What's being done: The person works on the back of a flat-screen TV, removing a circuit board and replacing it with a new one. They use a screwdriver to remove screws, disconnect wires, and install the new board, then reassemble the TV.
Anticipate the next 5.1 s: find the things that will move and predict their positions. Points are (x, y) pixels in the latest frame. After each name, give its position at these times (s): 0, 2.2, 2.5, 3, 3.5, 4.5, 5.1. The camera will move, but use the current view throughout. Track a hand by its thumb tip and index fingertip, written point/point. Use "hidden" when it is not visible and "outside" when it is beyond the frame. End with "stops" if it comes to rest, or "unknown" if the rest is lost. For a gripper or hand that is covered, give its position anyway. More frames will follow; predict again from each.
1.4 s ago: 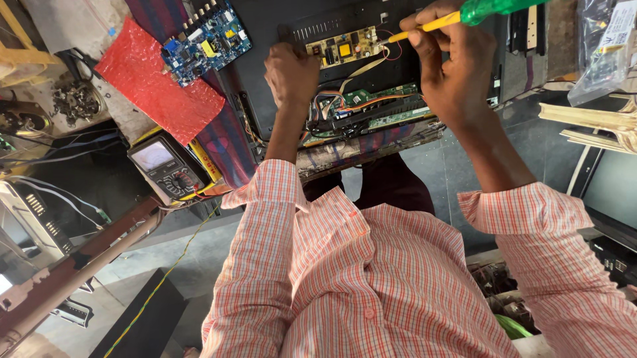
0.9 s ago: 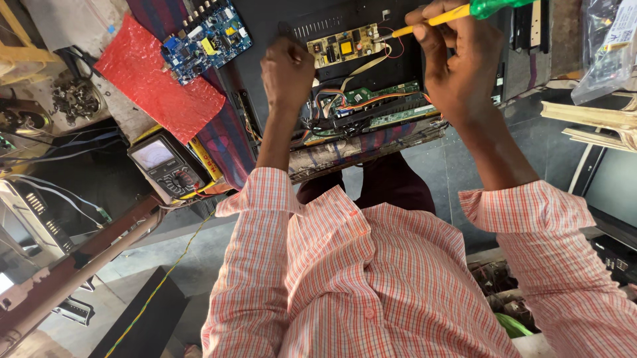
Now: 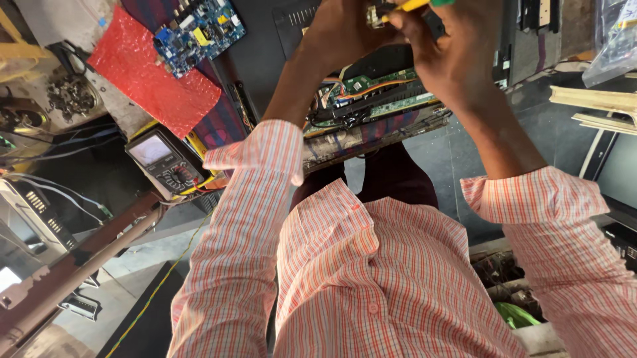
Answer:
green-handled screwdriver with yellow shaft: (422, 2) (550, 19) (533, 75) (524, 81) (518, 87) (555, 74) (517, 87)
orange cable with white connectors: (378, 87) (378, 87) (378, 87) (371, 77) (374, 69) (340, 93) (336, 112)
right hand: (397, 18)/(400, 4) (494, 21)/outside (465, 65)/(487, 47) (471, 74)/(491, 64) (469, 77)/(485, 70) (495, 61)/(519, 50) (454, 76)/(475, 71)

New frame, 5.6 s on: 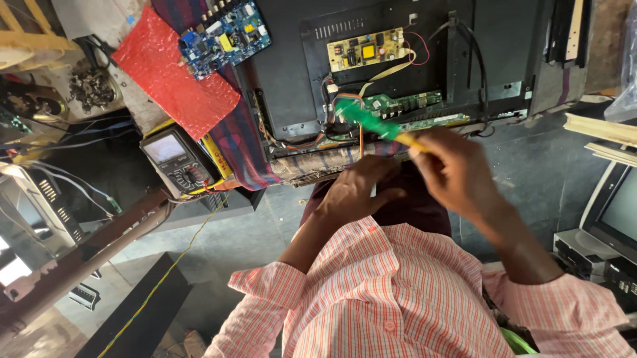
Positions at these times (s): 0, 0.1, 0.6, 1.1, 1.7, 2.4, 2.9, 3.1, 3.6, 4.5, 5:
green-handled screwdriver with yellow shaft: (408, 140) (379, 156) (303, 171) (314, 137) (317, 133) (314, 132) (316, 129) (315, 131) (315, 132) (310, 135) (313, 126)
orange cable with white connectors: (361, 144) (361, 131) (343, 132) (321, 120) (328, 120) (327, 124) (322, 125) (323, 125) (322, 129) (316, 107) (312, 91)
left hand: (394, 192)/(393, 164) (396, 198)/(384, 151) (309, 149)/(325, 158) (326, 127)/(320, 137) (328, 126)/(322, 138) (324, 125)/(321, 136) (325, 125)/(322, 135) (326, 126)/(323, 136) (325, 126)/(321, 134) (322, 127)/(321, 131) (325, 122)/(322, 118)
right hand: (413, 150)/(415, 144) (392, 172)/(391, 166) (343, 136)/(354, 123) (342, 117)/(346, 105) (356, 117)/(347, 117) (351, 118)/(343, 117) (353, 123)/(343, 117) (360, 125)/(344, 117) (352, 121)/(341, 118) (341, 119)/(327, 117) (336, 32)/(314, 36)

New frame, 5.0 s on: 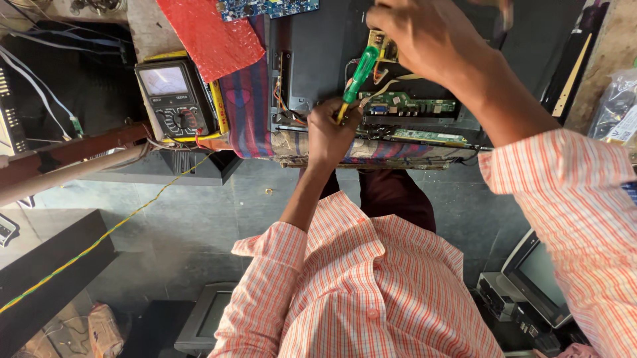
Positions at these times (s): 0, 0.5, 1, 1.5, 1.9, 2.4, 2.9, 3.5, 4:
green-handled screwdriver with yellow shaft: (343, 109) (332, 102) (329, 103) (377, 68) (417, 46) (420, 43) (407, 17) (355, 24) (345, 31)
yellow power circuit board: (388, 48) (388, 48) (388, 48) (388, 48) (417, 56) (417, 55) (411, 29) (370, 28) (359, 33)
orange cable with white connectors: (377, 68) (364, 10) outside stops
thin red and black wire: hidden hidden hidden (459, 46) (466, 50) (482, 56) (463, 67) stops
left hand: (357, 109)/(354, 105) (356, 102)/(350, 86) (348, 99)/(342, 73) (413, 80)/(407, 44) (418, 65)/(433, 25) (430, 64)/(440, 30) (424, 31)/outside (379, 37)/outside (372, 50)/(372, 12)
right hand: (403, 28)/(384, 24) (416, 6)/outside (440, 68)/(443, 26) (446, 62)/(453, 63) (465, 48)/(458, 52) (497, 40)/(497, 43) (520, 58)/(540, 40) (399, 123)/(394, 101) (407, 94)/(400, 86)

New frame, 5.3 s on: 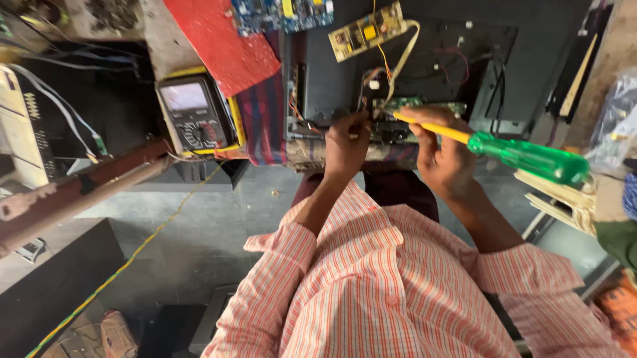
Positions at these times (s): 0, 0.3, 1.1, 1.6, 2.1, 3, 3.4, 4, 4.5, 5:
green-handled screwdriver with yellow shaft: (458, 135) (443, 115) (448, 118) (453, 110) (431, 117) (433, 102) (465, 98) outside outside outside
left hand: (367, 121)/(366, 109) (366, 118)/(364, 105) (372, 134)/(373, 104) (373, 134)/(373, 104) (367, 116)/(374, 86) (391, 111)/(389, 92) (360, 95)/(374, 72) outside outside outside
right hand: (420, 121)/(414, 115) (403, 109)/(403, 103) (405, 107)/(404, 103) (403, 104)/(408, 101) (395, 109)/(392, 105) (392, 109)/(402, 95) (413, 103)/(428, 83) outside outside outside

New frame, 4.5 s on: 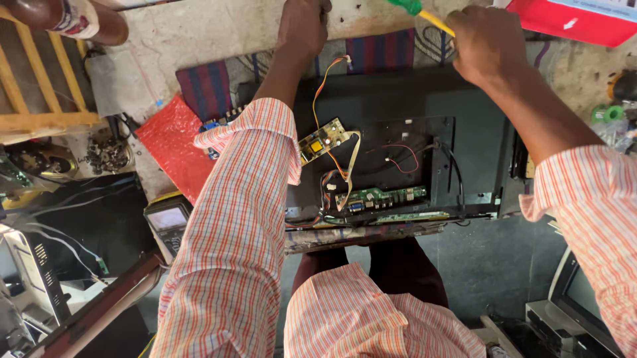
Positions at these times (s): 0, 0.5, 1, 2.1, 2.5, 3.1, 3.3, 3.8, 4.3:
green-handled screwdriver with yellow shaft: (429, 17) (490, 68) stops
yellow power circuit board: (318, 144) (318, 144) (318, 144) (335, 147) (325, 158) (339, 182) (290, 207) (238, 312) (148, 311)
green main circuit board: (383, 199) (383, 199) (382, 200) (403, 220) (393, 191) (378, 186) (372, 185) (286, 327) (183, 309)
left hand: (322, 14)/(323, 10) (328, 124)/(327, 118) (356, 204)/(357, 194) (325, 166)/(334, 136) (322, 183)/(322, 151) (333, 201)/(331, 177) (304, 223)/(273, 209) (262, 325)/(232, 291) (194, 303)/(136, 304)
right hand: (461, 49)/(462, 36) (436, 122)/(431, 110) (405, 206)/(398, 186) (436, 224)/(425, 211) (419, 205)/(418, 197) (365, 158)/(368, 143) (374, 158)/(381, 157) (279, 300)/(283, 279) (274, 303)/(268, 289)

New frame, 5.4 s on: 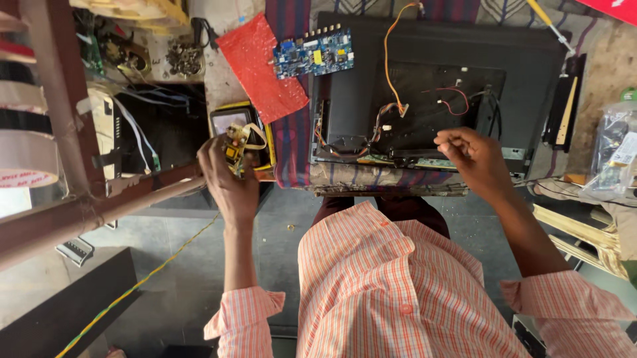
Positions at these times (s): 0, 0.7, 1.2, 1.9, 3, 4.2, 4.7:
yellow power circuit board: (235, 151) (215, 138) (215, 138) (215, 138) (215, 138) (215, 138) hidden
green main circuit board: (246, 164) (272, 164) (272, 164) (272, 164) (272, 164) hidden hidden
blue circuit board: (314, 55) (314, 55) (314, 55) (329, 39) (423, 109) (479, 125) (434, 154)
thin red and black wire: (463, 97) (443, 91) (429, 87) (436, 77) (447, 94) stops
multicoloured wire bundle with white plug: (377, 127) (378, 122) (382, 117) (395, 116) hidden hidden hidden
red plastic stool with blue cloth: hidden hidden hidden hidden hidden (474, 351) (440, 321)
left hand: (249, 157)/(228, 135) (380, 105)/(375, 96) (381, 99)/(388, 74) (315, 63)/(335, 10) (411, 111)/(391, 99) (464, 144)/(472, 98) (425, 167)/(427, 137)
right hand: (440, 145)/(437, 136) (458, 81)/(460, 67) (465, 92)/(469, 93) (481, 68)/(478, 66) (515, 134)/(512, 121) (478, 264)/(476, 261) (408, 260)/(409, 254)

